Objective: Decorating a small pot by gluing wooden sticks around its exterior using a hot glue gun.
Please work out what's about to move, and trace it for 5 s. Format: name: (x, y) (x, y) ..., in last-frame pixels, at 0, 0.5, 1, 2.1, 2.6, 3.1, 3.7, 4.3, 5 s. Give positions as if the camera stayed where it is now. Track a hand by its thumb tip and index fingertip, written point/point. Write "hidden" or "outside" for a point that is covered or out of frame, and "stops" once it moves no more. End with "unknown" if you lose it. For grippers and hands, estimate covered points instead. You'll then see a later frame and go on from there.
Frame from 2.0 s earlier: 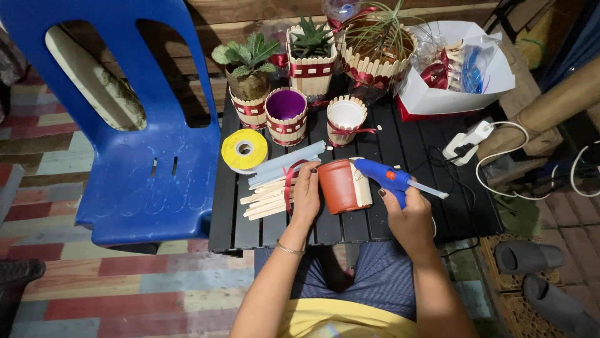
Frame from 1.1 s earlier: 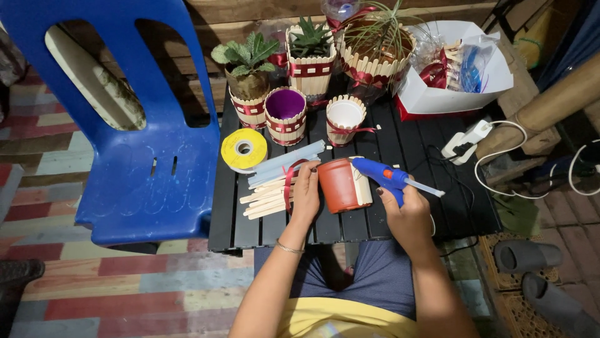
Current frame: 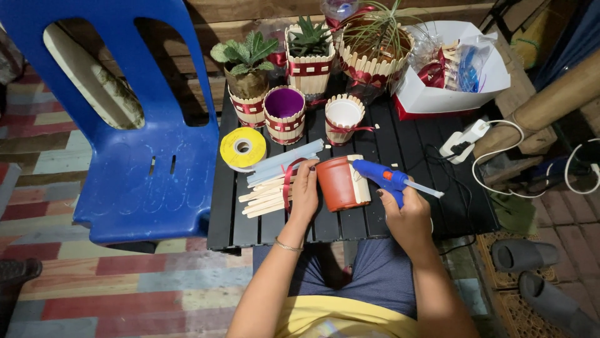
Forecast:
blue hot glue gun: (386, 177) (386, 176) (384, 174) (384, 175) (383, 178) (381, 174) (386, 190) stops
right hand: (379, 191)/(394, 189) (378, 189)/(395, 186) (375, 185)/(392, 184) (376, 189)/(394, 179) (374, 192)/(393, 175) (373, 188)/(388, 172) (380, 202)/(390, 191) stops

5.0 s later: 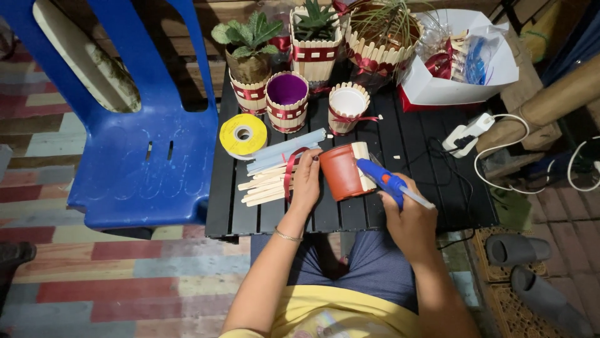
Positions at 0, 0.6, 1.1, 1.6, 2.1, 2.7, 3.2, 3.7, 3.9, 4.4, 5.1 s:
blue hot glue gun: (385, 180) (390, 195) (389, 192) (391, 194) (399, 209) (399, 211) (438, 150) (405, 140) stops
right hand: (381, 192)/(392, 179) (387, 207)/(398, 190) (384, 205)/(395, 189) (388, 207)/(399, 191) (398, 226)/(407, 208) (398, 228)/(406, 213) (431, 161)/(441, 150) (399, 152)/(407, 148) (403, 155)/(416, 144) (425, 164)/(425, 161) (258, 198)/(261, 199)

